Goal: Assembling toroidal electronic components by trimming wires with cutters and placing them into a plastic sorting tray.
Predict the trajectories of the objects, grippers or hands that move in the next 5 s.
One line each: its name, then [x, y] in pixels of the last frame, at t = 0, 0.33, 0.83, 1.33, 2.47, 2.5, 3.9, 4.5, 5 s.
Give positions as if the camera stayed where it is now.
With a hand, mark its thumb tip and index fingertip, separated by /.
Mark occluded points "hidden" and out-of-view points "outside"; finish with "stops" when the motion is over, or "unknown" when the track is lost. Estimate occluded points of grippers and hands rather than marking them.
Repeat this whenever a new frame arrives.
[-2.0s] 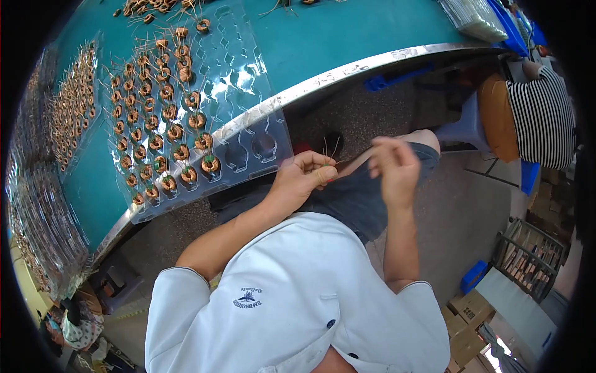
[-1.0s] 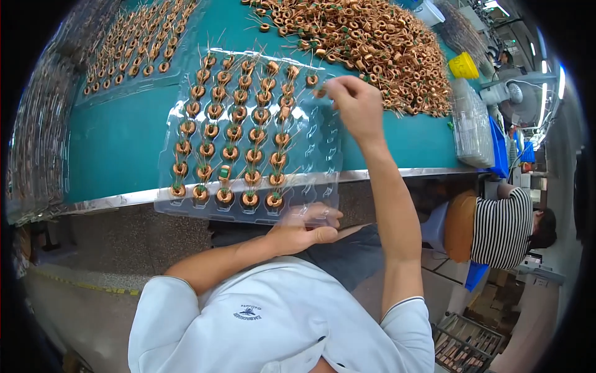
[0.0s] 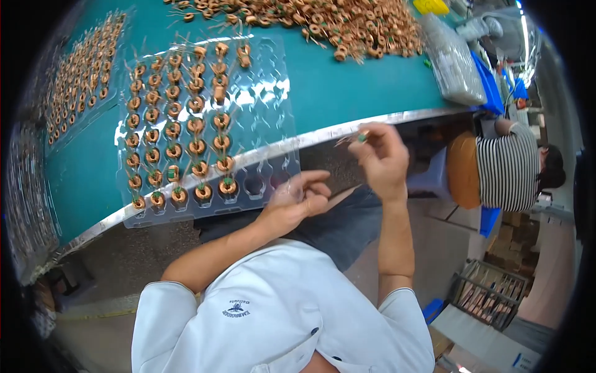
copper-wound toroidal coil: [362, 137] [341, 193] [342, 200] [345, 203] [335, 205] [334, 205] [317, 211] [323, 210] [323, 197]
left hand: [325, 199]/[327, 175] [339, 203]/[338, 199] [339, 206]/[339, 203] [340, 203]/[341, 209] [328, 202]/[330, 190] [327, 200]/[327, 191] [332, 215]/[328, 210] [336, 216]/[331, 213] [334, 201]/[329, 196]
right hand: [351, 145]/[359, 129] [338, 199]/[345, 186] [341, 208]/[347, 195] [344, 208]/[355, 198] [342, 198]/[340, 198] [341, 199]/[339, 200] [334, 208]/[334, 199] [346, 200]/[346, 201] [337, 202]/[334, 199]

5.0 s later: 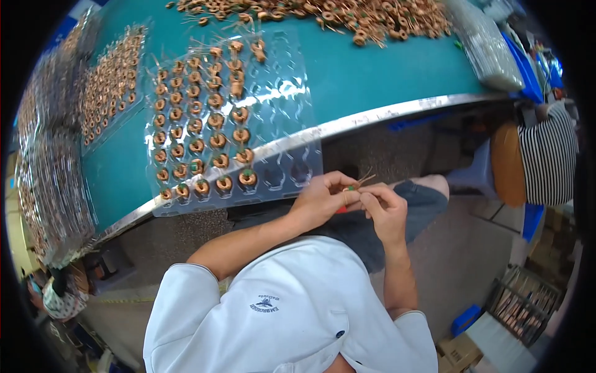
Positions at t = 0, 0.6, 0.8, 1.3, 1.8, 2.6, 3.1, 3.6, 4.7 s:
copper-wound toroidal coil: [350, 189] [288, 38] [278, 35] [277, 40] stops
copper-wound toroidal coil: hidden hidden hidden hidden [357, 40] [367, 191] [368, 212] [370, 213] [361, 207]
left hand: [358, 192]/[355, 187] [328, 197]/[332, 166] [323, 195]/[329, 167] [324, 194]/[331, 172] [321, 191]/[330, 170] [355, 193]/[355, 174] [357, 193]/[353, 194] [356, 204]/[348, 202] [356, 205]/[356, 199]
right hand: [363, 194]/[360, 191] [281, 22]/[289, 29] [269, 24]/[278, 21] [270, 28]/[267, 8] [352, 51]/[356, 38] [367, 194]/[367, 179] [368, 214]/[370, 204] [369, 217]/[370, 207] [360, 208]/[359, 200]

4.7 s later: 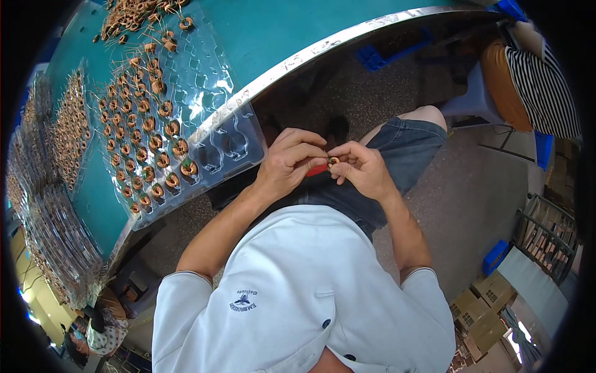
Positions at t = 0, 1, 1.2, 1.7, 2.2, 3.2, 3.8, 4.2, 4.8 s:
copper-wound toroidal coil: [333, 162] [333, 160] [345, 146] [328, 155] [325, 172] [320, 143] [190, 35] stops
copper-wound toroidal coil: hidden hidden hidden hidden hidden hidden hidden outside [338, 159]
left hand: [323, 162]/[322, 156] [324, 150]/[324, 139] [317, 137]/[306, 119] [325, 152]/[329, 144] [322, 172]/[330, 172] [319, 157]/[324, 141] [268, 165]/[282, 137] [290, 175]/[297, 146] [326, 150]/[329, 150]
right hand: [333, 165]/[330, 155] [333, 164]/[333, 153] [343, 147]/[346, 136] [330, 160]/[331, 151] [341, 157]/[332, 152] [331, 136]/[329, 138] [200, 4]/outside outside [338, 161]/[337, 147]

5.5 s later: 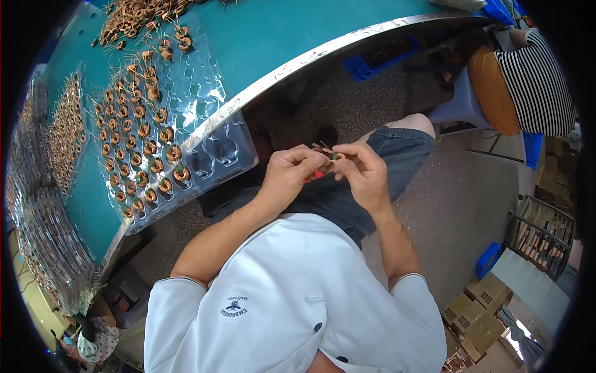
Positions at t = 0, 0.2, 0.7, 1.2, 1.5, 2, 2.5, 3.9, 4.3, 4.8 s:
copper-wound toroidal coil: [336, 157] [337, 158] [337, 156] [324, 159] [329, 162] [313, 165] [318, 168] [203, 65] [172, 71] [172, 71]
left hand: [323, 156]/[327, 161] [320, 154]/[326, 161] [318, 160]/[320, 146] [310, 158]/[308, 153] [309, 146]/[307, 148] [311, 157]/[316, 156] [320, 173]/[320, 167] [264, 166]/[268, 149] [275, 193]/[284, 182] [305, 213]/[313, 205]
right hand: [336, 162]/[335, 153] [334, 159]/[338, 148] [345, 149]/[332, 148] [320, 165]/[323, 153] [323, 166]/[330, 156] [323, 166]/[326, 152] [321, 152]/[319, 149] [185, 54]/[194, 56] [153, 62]/[161, 57] outside

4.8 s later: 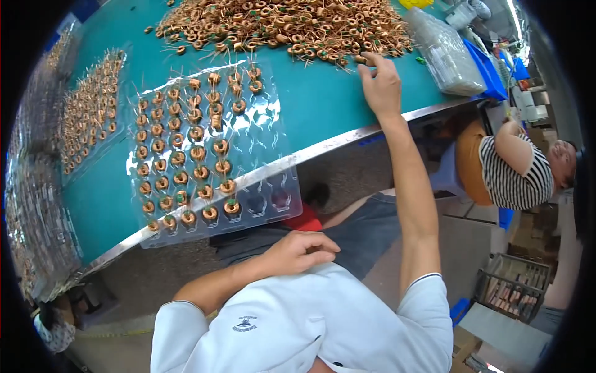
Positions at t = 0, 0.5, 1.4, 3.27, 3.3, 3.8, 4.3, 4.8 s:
copper-wound toroidal coil: [370, 62] [392, 80] [341, 215] [332, 220] [332, 220] [336, 213] [336, 214] [332, 218]
left hand: [331, 258]/[336, 252] [333, 244]/[336, 236] [334, 214]/[333, 222] [332, 219]/[331, 202] [332, 219]/[331, 202] [336, 215]/[333, 214] [335, 217]/[333, 217] [334, 223]/[335, 213]
right hand: [360, 66]/[363, 55] [400, 75]/[392, 76] [344, 217]/[349, 207] [337, 219]/[337, 215] [338, 219]/[337, 215] [342, 214]/[342, 206] [343, 215]/[342, 210] [334, 222]/[335, 214]

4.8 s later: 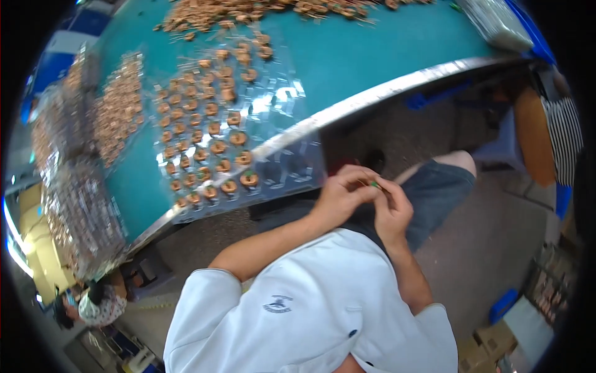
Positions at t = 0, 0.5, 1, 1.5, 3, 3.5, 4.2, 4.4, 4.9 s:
copper-wound toroidal coil: [374, 185] [361, 189] [353, 178] [314, 81] [266, 64] stops
copper-wound toroidal coil: hidden hidden hidden hidden [373, 180] [383, 189] [379, 189] [379, 192] [375, 192]
left hand: [373, 190]/[374, 179] [365, 192]/[366, 189] [358, 176]/[361, 172] [341, 187]/[347, 165] [365, 189]/[364, 184] [364, 197]/[368, 194] [370, 204]/[374, 176] [363, 191]/[365, 171] [362, 189]/[360, 185]
right hand: [375, 190]/[376, 180] [367, 178]/[364, 168] [374, 167]/[376, 157] [312, 66]/[316, 75] [378, 179]/[376, 168] [380, 191]/[378, 182] [374, 193]/[380, 180] [371, 199]/[381, 186] [366, 199]/[377, 186]

